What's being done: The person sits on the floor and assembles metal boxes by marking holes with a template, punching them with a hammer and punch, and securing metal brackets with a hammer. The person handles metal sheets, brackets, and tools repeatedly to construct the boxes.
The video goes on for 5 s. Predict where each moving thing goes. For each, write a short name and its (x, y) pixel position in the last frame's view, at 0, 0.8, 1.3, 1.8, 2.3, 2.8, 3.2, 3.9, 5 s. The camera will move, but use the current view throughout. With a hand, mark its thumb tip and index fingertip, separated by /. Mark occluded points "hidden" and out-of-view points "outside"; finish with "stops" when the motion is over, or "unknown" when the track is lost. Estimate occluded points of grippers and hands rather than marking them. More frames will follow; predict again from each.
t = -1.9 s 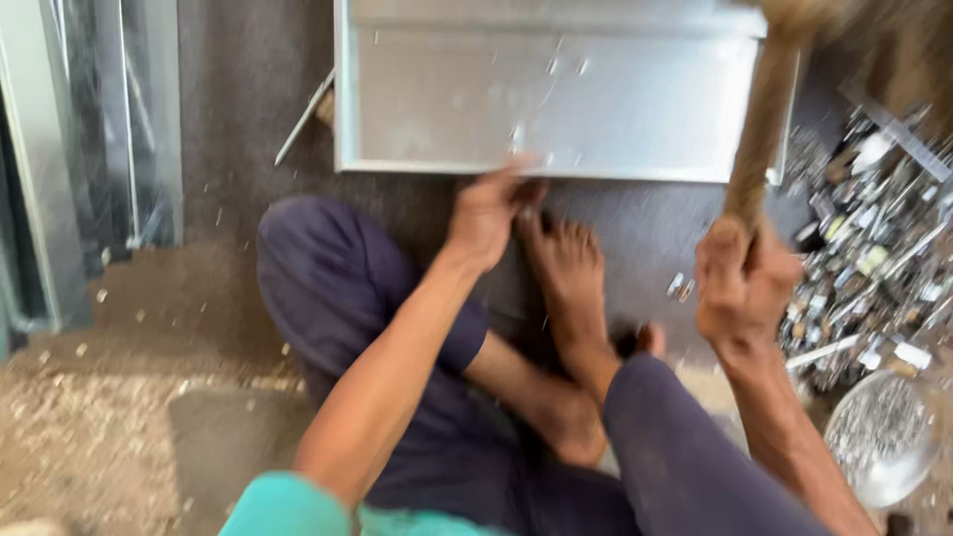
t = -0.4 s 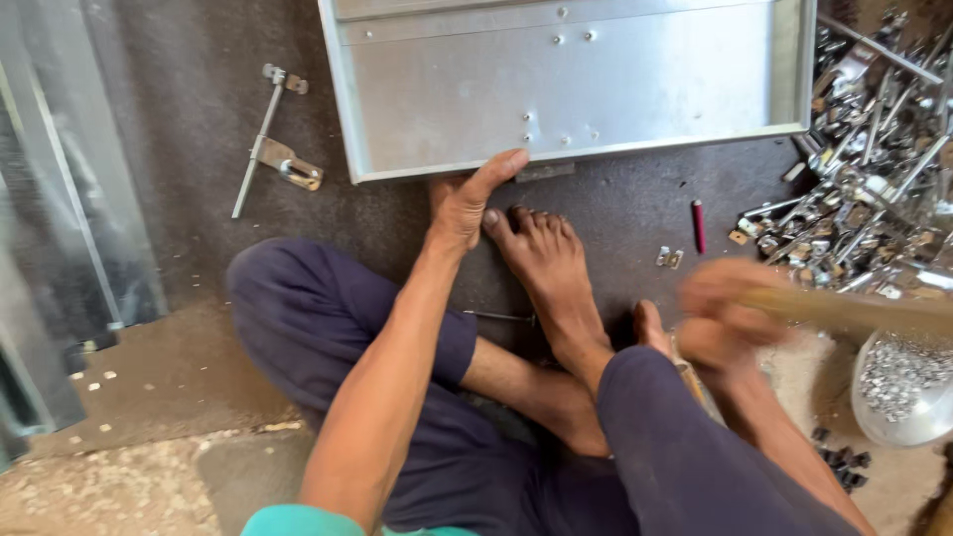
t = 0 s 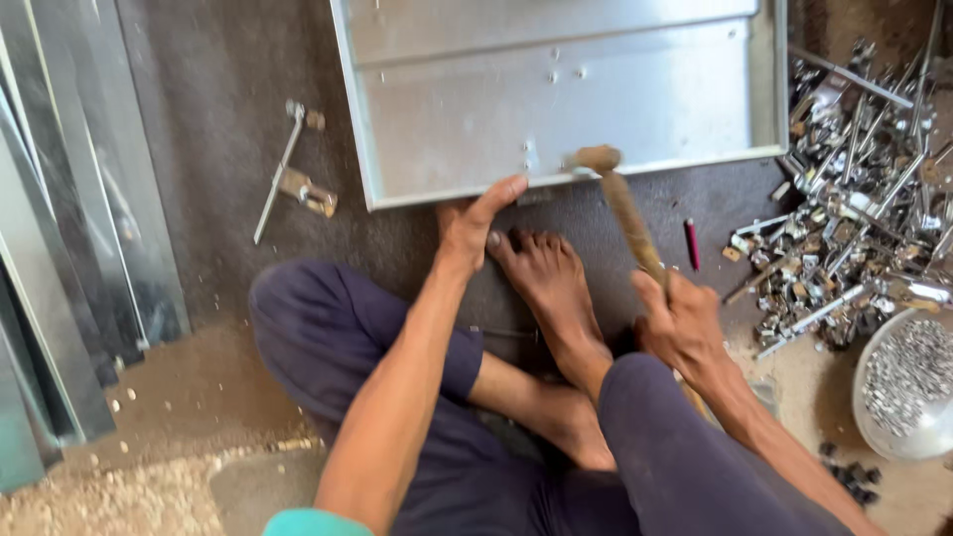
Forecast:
shallow metal tray panel with inner rib: (558, 67) outside outside outside outside outside outside outside outside
wooden-handled hammer: (633, 231) (734, 306) stops
small metal bracket: (682, 271) (706, 264) (621, 188) (605, 170) (598, 178) (608, 195) (621, 146) outside outside
left hand: (519, 180)/(504, 162) (688, 260)/(707, 255) (616, 204)/(613, 167) (602, 186)/(598, 177) (589, 196)/(593, 188) (604, 193)/(608, 183) (522, 68)/(551, 31) outside outside
right hand: (657, 287)/(663, 288) (718, 199)/(724, 188) (720, 132)/(724, 113) (653, 176)/(653, 166) (622, 193)/(625, 182) (619, 198)/(621, 167) (637, 161)/(637, 135) outside outside

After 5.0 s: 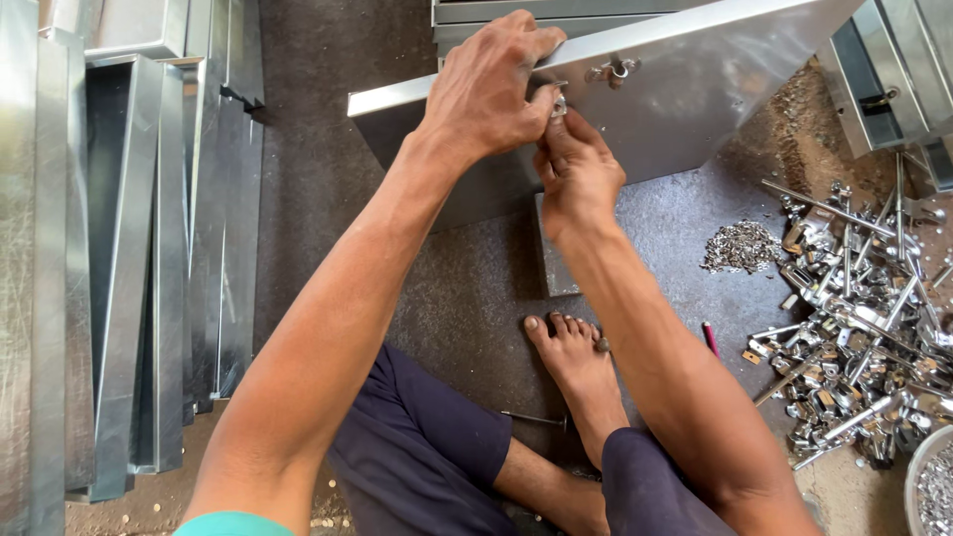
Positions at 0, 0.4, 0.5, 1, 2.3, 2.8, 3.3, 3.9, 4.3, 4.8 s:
shallow metal tray panel with inner rib: (610, 97) (589, 210) (582, 207) (602, 194) (579, 222) (580, 223) (585, 226) (585, 206) (592, 162) (574, 187)
wooden-handled hammer: (603, 345) (603, 345) (603, 345) (603, 345) (632, 359) (598, 326) (627, 356) (657, 388) (640, 417) (640, 417)
left hand: (546, 92)/(553, 39) (554, 246)/(560, 238) (556, 280)/(565, 266) (549, 247)/(550, 244) (533, 319)/(533, 307) (535, 321)/(531, 305) (527, 327)/(525, 308) (542, 279)/(544, 279) (497, 197)/(527, 202) (511, 267)/(528, 269)
right hand: (556, 120)/(562, 111) (631, 233)/(592, 248) (614, 248)/(595, 260) (610, 250)/(601, 250) (679, 433)/(679, 421) (631, 376)/(643, 402) (639, 383)/(639, 395) (704, 431)/(719, 416) (523, 273)/(536, 233) (544, 296)/(561, 265)

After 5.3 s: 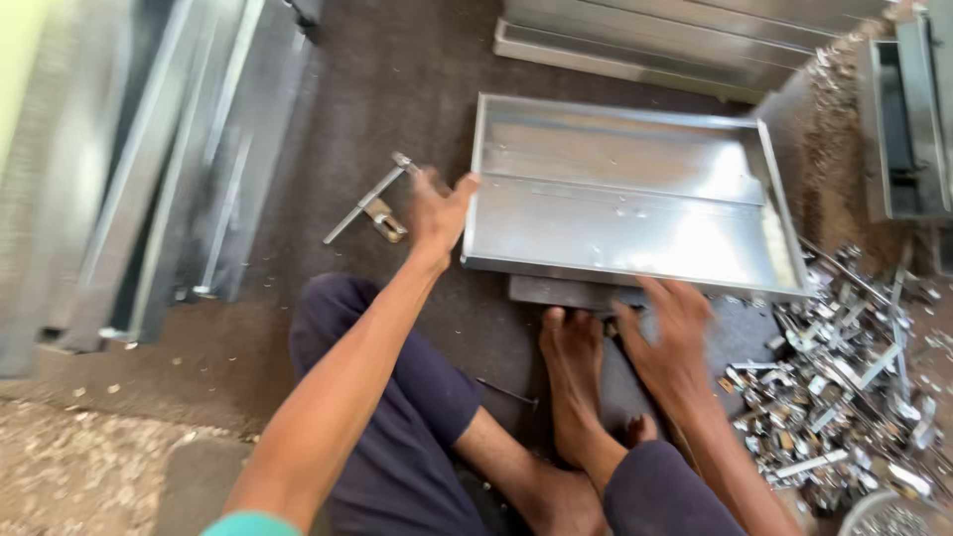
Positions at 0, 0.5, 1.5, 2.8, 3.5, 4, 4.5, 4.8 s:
shallow metal tray panel with inner rib: (628, 197) (626, 173) (649, 189) (596, 139) (594, 243) (594, 223) stops
wooden-handled hammer: (663, 409) (658, 370) (712, 315) (698, 434) stops
metal sliding bolt latch with hasp: (372, 204) (372, 204) (372, 204) (372, 204) (372, 204) (408, 164) (415, 168) (427, 162)
left hand: (480, 171)/(451, 172) (506, 180)/(477, 203) (538, 233)/(507, 211) (508, 88)/(504, 76) (409, 179)/(397, 144) (421, 168)/(430, 136) (427, 173)/(442, 139) (429, 180)/(446, 136)
right hand: (626, 311)/(643, 283) (679, 420)/(690, 413) (666, 371)/(663, 403) (631, 299)/(638, 296) (709, 311)/(704, 335) (754, 257)/(763, 247) (764, 263)/(763, 263) (762, 267)/(762, 265)

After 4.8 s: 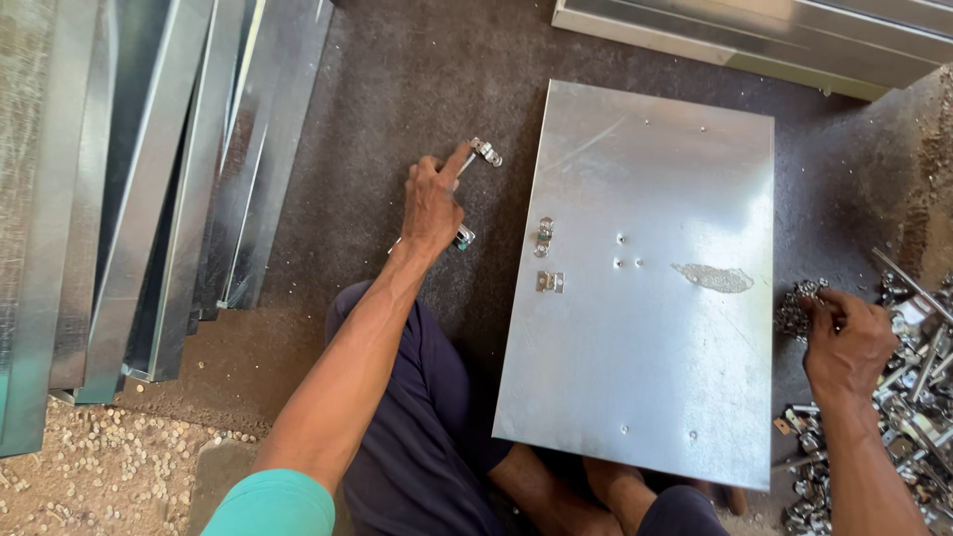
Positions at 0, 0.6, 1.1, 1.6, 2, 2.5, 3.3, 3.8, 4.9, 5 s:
shallow metal tray panel with inner rib: (646, 275) (646, 275) (646, 275) (646, 275) (646, 275) (646, 275) (646, 275) (646, 275) (632, 254) (640, 239)
metal sliding bolt latch with hasp: (447, 194) (467, 194) (469, 215) (614, 276) (583, 253) (582, 252) (583, 253) (586, 263) (608, 236) (646, 238)
left hand: (448, 197)/(468, 149) (463, 199)/(481, 150) (486, 195)/(487, 178) (659, 295)/(669, 292) (612, 254)/(624, 256) (604, 264)/(602, 249) (625, 249)/(617, 257) (616, 255)/(614, 250) (571, 327)/(562, 229) (604, 352)/(596, 227)
right hand: (821, 305)/(822, 302) (815, 311)/(811, 304) (825, 295)/(829, 286) (843, 280)/(833, 288) (766, 271)/(755, 273) (623, 239)/(618, 235) (639, 252)/(666, 210) (633, 265)/(629, 270) (646, 252)/(646, 224) (658, 255)/(660, 224)

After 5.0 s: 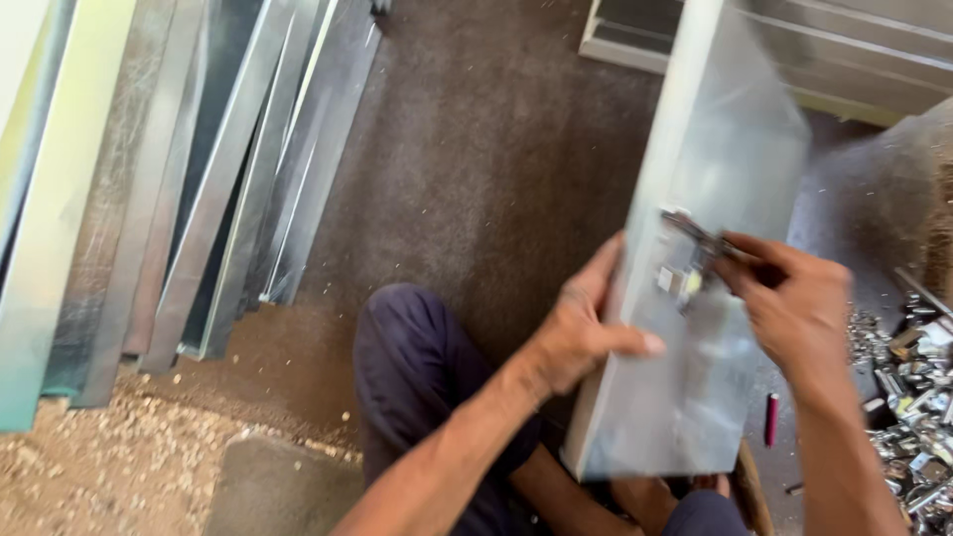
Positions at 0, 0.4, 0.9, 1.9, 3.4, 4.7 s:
shallow metal tray panel with inner rib: (697, 246) (867, 271) (689, 244) (663, 181) (667, 225) (720, 248)
wooden-handled hammer: (749, 484) (749, 484) (749, 484) (749, 484) (728, 311) (913, 330)
metal sliding bolt latch with hasp: (700, 246) (705, 300) (711, 369) (675, 278) (651, 369) (706, 396)
left hand: (660, 351)/(654, 232) (790, 411)/(923, 348) (605, 362)/(626, 349) (611, 187)/(646, 181) (603, 273)/(631, 271) (649, 314)/(671, 317)
right hand: (710, 264)/(713, 233) (865, 371)/(868, 321) (746, 300)/(716, 279) (663, 279)/(704, 264) (748, 384)/(747, 421) (817, 400)/(858, 409)

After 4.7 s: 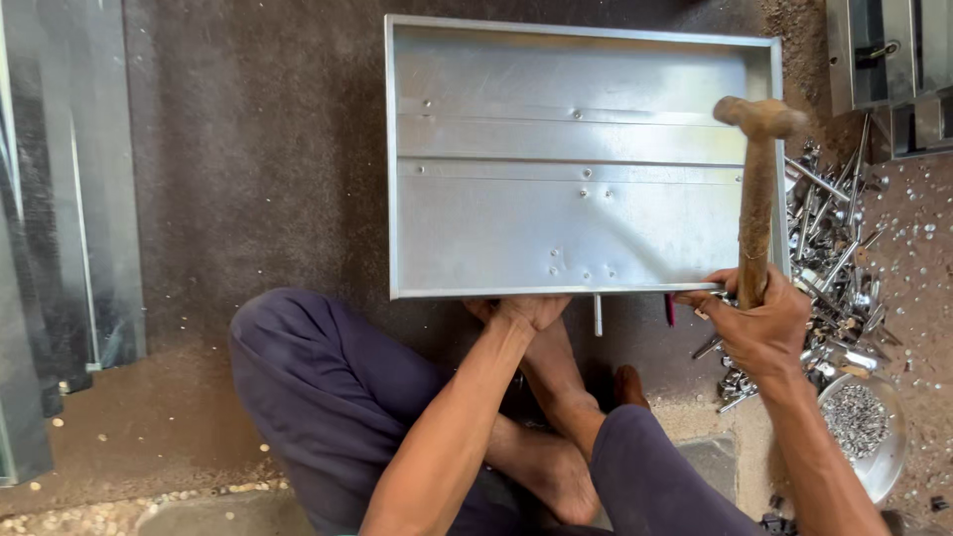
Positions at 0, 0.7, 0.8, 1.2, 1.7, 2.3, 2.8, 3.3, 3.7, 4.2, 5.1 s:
shallow metal tray panel with inner rib: (584, 156) (582, 166) (598, 150) (604, 144) (604, 148) (639, 203) outside outside (66, 508) outside outside
wooden-handled hammer: (758, 201) (690, 202) (666, 200) (626, 221) (842, 382) (648, 305) (602, 177) stops
metal sliding bolt latch with hasp: (597, 313) (603, 304) (603, 304) (603, 304) (603, 304) outside hidden hidden hidden hidden hidden
left hand: (533, 241)/(553, 238) (546, 297)/(588, 227) (539, 271)/(598, 216) (537, 248)/(601, 211) (541, 252)/(602, 213) (590, 251)/(615, 204) unknown
right hand: (691, 288)/(724, 287) (669, 288)/(689, 288) (671, 295)/(674, 310) (660, 297)/(650, 321) (658, 329)/(668, 333) (673, 339)/(686, 343) outside (155, 504)/(157, 473) (199, 353)/(190, 339) (400, 245)/(395, 241) outside

